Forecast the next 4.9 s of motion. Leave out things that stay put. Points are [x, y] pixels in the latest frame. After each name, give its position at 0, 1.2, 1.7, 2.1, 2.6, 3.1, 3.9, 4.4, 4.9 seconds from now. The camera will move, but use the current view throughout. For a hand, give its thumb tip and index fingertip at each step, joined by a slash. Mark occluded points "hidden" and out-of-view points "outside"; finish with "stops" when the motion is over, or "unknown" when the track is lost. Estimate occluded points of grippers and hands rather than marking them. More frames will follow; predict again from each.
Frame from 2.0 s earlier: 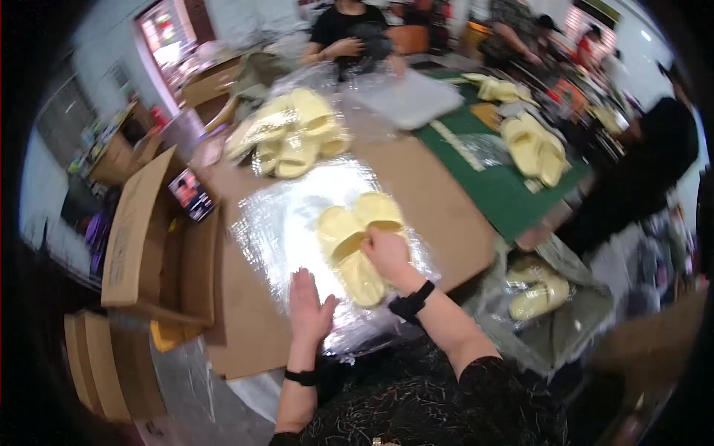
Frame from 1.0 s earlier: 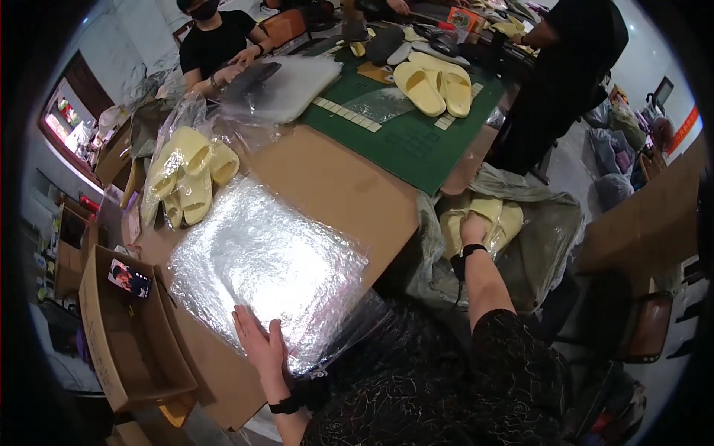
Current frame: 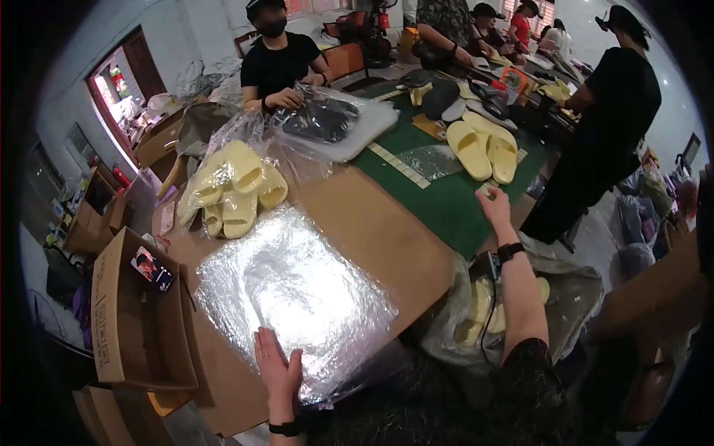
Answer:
pair of yellow slippers: [483, 148] [412, 190] [368, 265] [378, 250] [377, 246] [375, 239] [334, 316] [384, 305] [403, 320]
left hand: [298, 352]/[268, 329] [299, 356]/[271, 335] [301, 349]/[270, 329] [305, 347]/[275, 327] [307, 344]/[276, 326] [307, 343]/[277, 325] [306, 347]/[280, 327] [319, 363]/[295, 333] [328, 356]/[313, 330]
right hand: [479, 193]/[491, 190] [432, 224]/[433, 219] [392, 274]/[409, 254] [377, 245]/[388, 238] [382, 242]/[390, 240] [379, 238]/[395, 236] [340, 315]/[354, 312] [399, 306]/[409, 308] [424, 319]/[423, 311]

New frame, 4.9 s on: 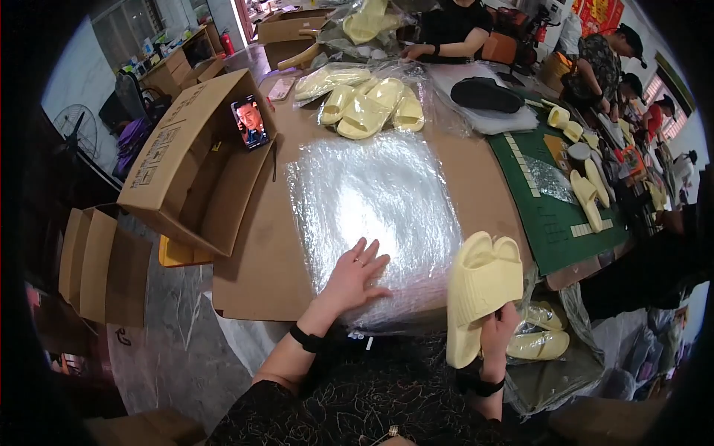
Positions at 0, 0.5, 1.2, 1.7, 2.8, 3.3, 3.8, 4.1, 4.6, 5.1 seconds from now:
pair of yellow slippers: [483, 290] [475, 290] [430, 301] [421, 264] [406, 249] [404, 240] [401, 237] [401, 237] [403, 244] [410, 216]
clear plastic bag: [374, 229] [375, 229] [378, 225] [389, 224] [381, 225] [387, 226] [388, 224] [388, 226] [388, 229] [395, 227]
left hand: [385, 288]/[388, 257] [377, 262]/[382, 252] [382, 260]/[389, 250] [407, 289]/[423, 268] [411, 318]/[418, 272] [403, 307]/[421, 279] [404, 315]/[424, 293] [401, 312]/[421, 291] [404, 313]/[427, 291] [413, 333]/[438, 312]
right hand: [490, 301]/[491, 294] [478, 302]/[483, 298] [432, 319]/[440, 310] [424, 275]/[434, 274] [409, 254]/[419, 259] [404, 243]/[417, 250] [400, 241]/[414, 244] [400, 242]/[413, 246] [406, 251]/[415, 258] [409, 215]/[420, 225]

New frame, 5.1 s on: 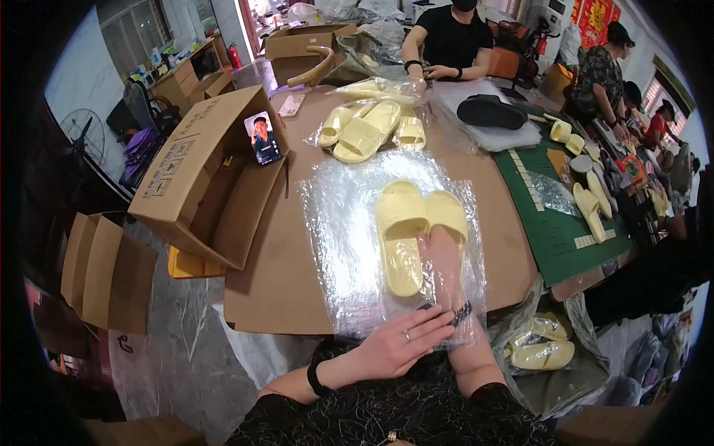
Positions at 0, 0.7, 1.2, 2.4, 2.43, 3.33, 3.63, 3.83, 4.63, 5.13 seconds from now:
yellow slipper: [599, 194] [599, 194] [599, 194] [599, 194] [599, 194] [606, 164] [592, 186] [552, 202] [535, 224] [535, 224]
yellow slipper: [589, 212] [589, 212] [589, 212] [589, 212] [589, 212] [579, 176] [549, 200] [504, 205] [501, 206] [521, 204]
left hand: [426, 345]/[450, 324] [380, 287]/[363, 251] [377, 290]/[362, 256] [352, 292]/[343, 260] [351, 293]/[342, 262] [359, 292]/[348, 261] [369, 290]/[355, 258] [371, 290]/[356, 258] [376, 290]/[361, 257] [378, 289]/[360, 257]
right hand: [419, 232]/[430, 241] [434, 315]/[436, 297] [490, 301]/[486, 299] [575, 217]/[580, 221] [575, 215]/[581, 219] [579, 189]/[575, 191] [554, 200]/[548, 205] [504, 205]/[502, 208] [515, 225]/[526, 223] [520, 239]/[533, 223]

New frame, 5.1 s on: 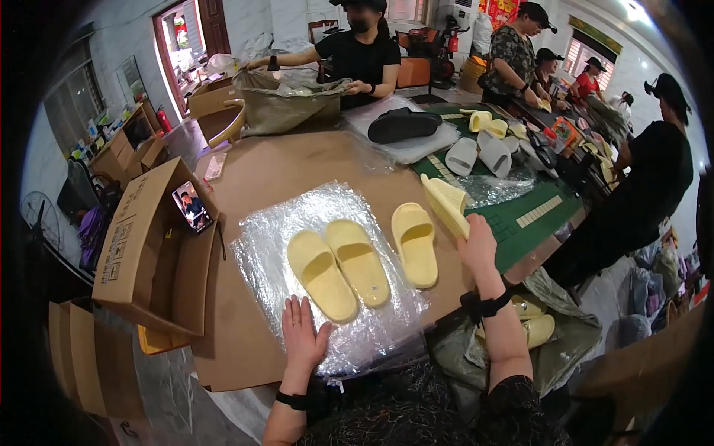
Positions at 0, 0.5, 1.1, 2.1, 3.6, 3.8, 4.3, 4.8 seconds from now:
pair of yellow slippers: [338, 269] [338, 269] [338, 269] [338, 269] [342, 280] [393, 297] [533, 327] [525, 337]
yellow slipper: [446, 206] [406, 211] [447, 206] [403, 236] stops
clear plastic bag: [332, 278] [332, 278] [332, 278] [332, 278] [342, 288] [395, 308] [533, 329] [526, 337]
right hand: [456, 240]/[465, 220] [423, 253]/[412, 230] [464, 224]/[470, 211] [425, 250]/[437, 239] [345, 277]/[355, 279] [412, 310]/[414, 301] [524, 330]/[530, 335] [454, 259]/[466, 251]

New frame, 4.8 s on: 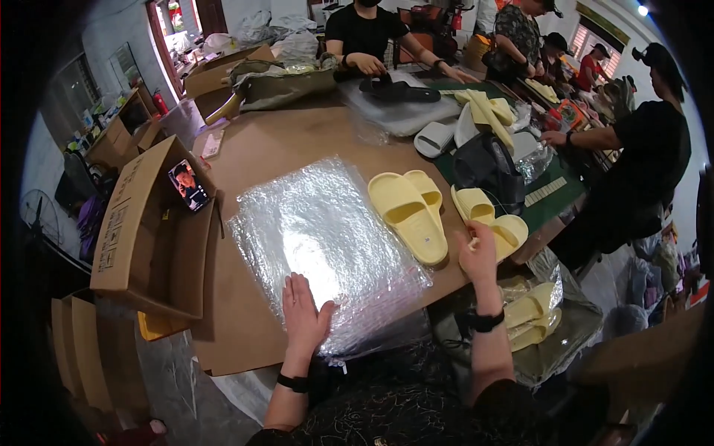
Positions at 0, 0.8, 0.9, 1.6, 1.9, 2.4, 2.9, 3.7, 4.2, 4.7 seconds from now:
yellow slipper: [425, 195] [360, 266] [357, 269] [315, 262] [310, 260] [323, 263] [369, 257] [449, 291] [439, 298] [386, 323]
yellow slipper: [407, 216] [365, 212] [359, 217] [357, 231] [349, 242] [352, 243] [389, 241] [462, 269] [457, 274] [415, 281]
left hand: [332, 304]/[299, 277] [332, 302]/[304, 274] [329, 302]/[302, 274] [306, 277]/[291, 258] [305, 272]/[291, 256] [322, 293]/[295, 272] [341, 313]/[317, 278] [348, 300]/[339, 274] [347, 299]/[346, 281] [329, 281]/[336, 269]
right hand: [458, 236]/[469, 228] [427, 227]/[413, 216] [421, 231]/[407, 220] [395, 244]/[393, 235] [381, 254]/[377, 250] [338, 261]/[352, 245] [385, 251]/[395, 253] [461, 289]/[459, 283] [456, 294]/[452, 286] [415, 314]/[412, 299]

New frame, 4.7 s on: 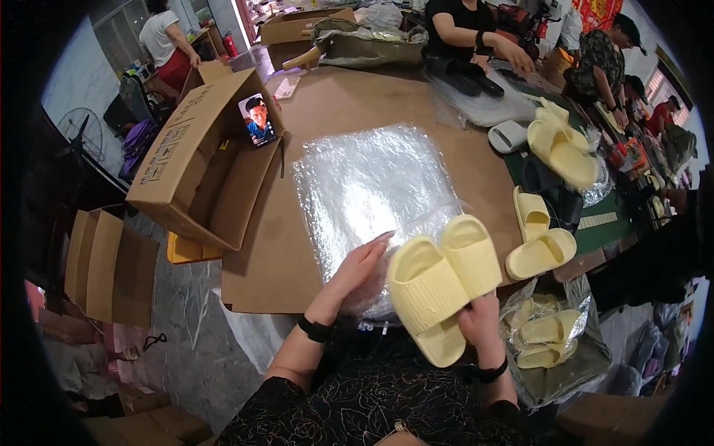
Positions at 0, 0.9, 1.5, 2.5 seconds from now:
yellow slipper: [426, 300] [393, 260] [386, 219] [387, 220]
yellow slipper: [473, 263] [439, 241] [429, 208] [427, 202]
left hand: [382, 243]/[391, 235] [415, 296]/[437, 278] [406, 310]/[420, 280] [379, 256]/[361, 223]
right hand: [456, 299]/[458, 283] [415, 270]/[415, 264] [408, 230]/[417, 215] [403, 214]/[419, 215]

